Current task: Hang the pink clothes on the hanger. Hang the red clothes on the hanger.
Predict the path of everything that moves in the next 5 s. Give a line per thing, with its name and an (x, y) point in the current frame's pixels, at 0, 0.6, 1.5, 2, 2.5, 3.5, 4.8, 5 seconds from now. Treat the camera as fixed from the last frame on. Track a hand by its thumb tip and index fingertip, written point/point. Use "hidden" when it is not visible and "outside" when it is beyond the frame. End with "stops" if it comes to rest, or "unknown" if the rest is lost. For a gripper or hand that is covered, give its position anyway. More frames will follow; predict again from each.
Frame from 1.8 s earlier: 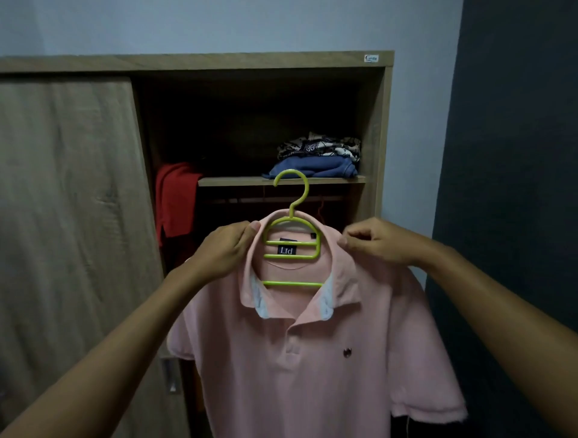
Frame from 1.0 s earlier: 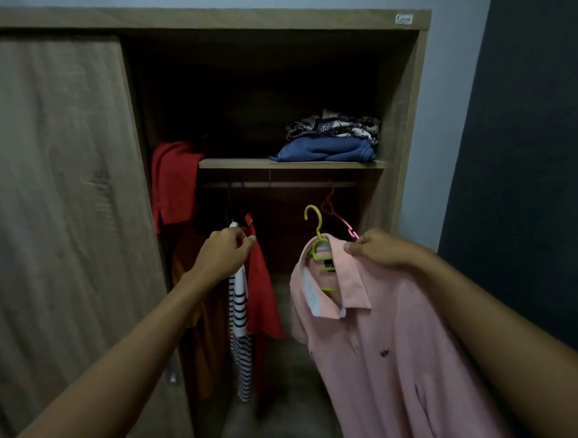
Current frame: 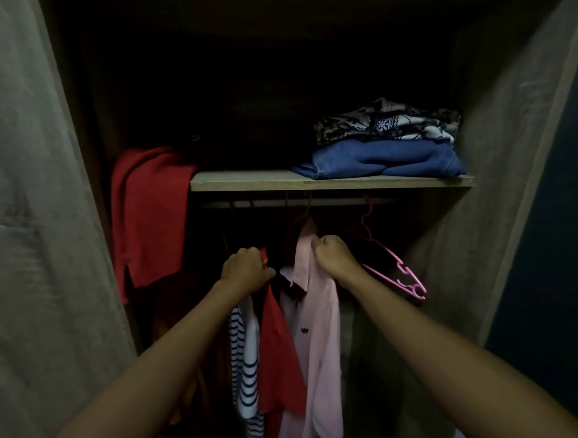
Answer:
pink polo shirt: (316, 339) (314, 337) (367, 372) stops
red polo shirt with white trim: (152, 217) (152, 217) (177, 258) (183, 284) (254, 301) outside outside outside
left hand: (273, 270)/(255, 262) (271, 242)/(259, 240) (197, 181)/(185, 163) (216, 227)/(209, 200) (182, 139)/(198, 174) outside outside outside
right hand: (317, 239)/(320, 254) (306, 244)/(311, 251) (220, 138)/(235, 151) (194, 158)/(221, 155) (235, 228)/(230, 183) (412, 350)/(403, 326) (446, 392)/(441, 380) outside/(402, 403)

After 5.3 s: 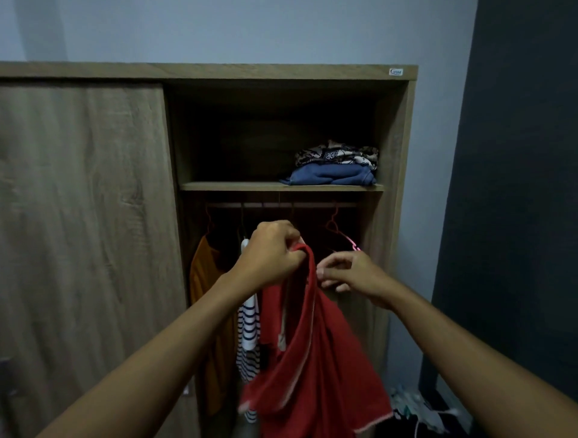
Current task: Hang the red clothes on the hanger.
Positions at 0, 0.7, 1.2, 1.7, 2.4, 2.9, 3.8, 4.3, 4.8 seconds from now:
red polo shirt with white trim: (316, 366) (284, 354) (300, 332) (278, 292) (274, 281) (282, 289) (289, 341) (312, 357) (328, 361)
pink hanger: (338, 232) (338, 232) (338, 232) (332, 230) (335, 231) (334, 226) (379, 287) (388, 209) (354, 267)
left hand: (299, 248)/(291, 257) (286, 241)/(282, 249) (273, 238)/(275, 252) (290, 217)/(285, 229) (285, 218)/(274, 226) (291, 217)/(286, 229) (304, 224)/(298, 245) (331, 208)/(334, 221) (249, 241)/(251, 232)
right hand: (319, 273)/(318, 271) (342, 277)/(330, 272) (334, 260)/(333, 260) (336, 246)/(343, 244) (336, 234)/(337, 241) (336, 229)/(338, 235) (386, 276)/(373, 290) (398, 202)/(375, 216) (362, 268)/(369, 277)

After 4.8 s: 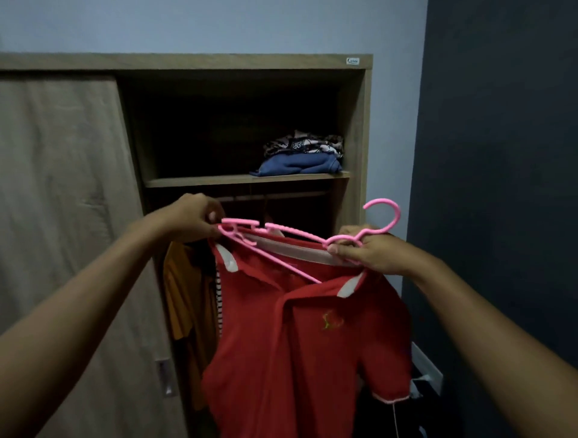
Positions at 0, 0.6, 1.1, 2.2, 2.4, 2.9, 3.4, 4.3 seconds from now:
pink polo shirt: (297, 291) (297, 291) (297, 291) (297, 291) (297, 291) (297, 291) (285, 284) (275, 283)
red polo shirt with white trim: (303, 339) (319, 341) (294, 330) (285, 350) (314, 349) (386, 351) (351, 318) (314, 286)
pink hanger: (321, 248) (335, 264) (316, 253) (288, 245) (292, 249) (329, 262) (318, 234) (309, 210)
left hand: (220, 233)/(221, 224) (259, 221)/(253, 242) (274, 217)/(271, 242) (262, 242)/(248, 260) (265, 242)/(261, 252) (277, 242)/(274, 252) (293, 226)/(285, 236) (279, 239)/(270, 237)
right hand: (329, 249)/(336, 257) (342, 210)/(339, 216) (316, 191)/(318, 207) (336, 250)/(344, 258) (337, 247)/(354, 254) (351, 259)/(372, 263) (331, 239)/(340, 250) (312, 218)/(317, 227)

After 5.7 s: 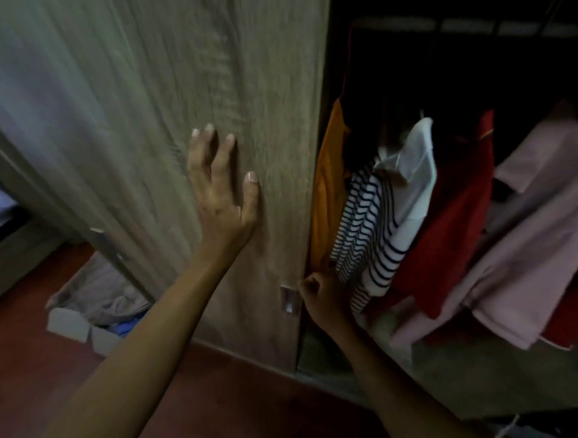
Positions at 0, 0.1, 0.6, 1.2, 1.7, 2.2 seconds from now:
wooden sliding wardrobe door: (181, 154) (177, 169) (163, 175) (298, 206) outside outside
left hand: (246, 169)/(225, 139) (241, 171)/(221, 141) (242, 173)/(224, 143) (347, 205)/(331, 170) (565, 253)/(573, 216) outside
right hand: (299, 281)/(302, 291) (293, 296)/(295, 307) (288, 291)/(288, 313) (367, 318)/(359, 335) (503, 357)/(494, 376) (565, 377)/(562, 398)

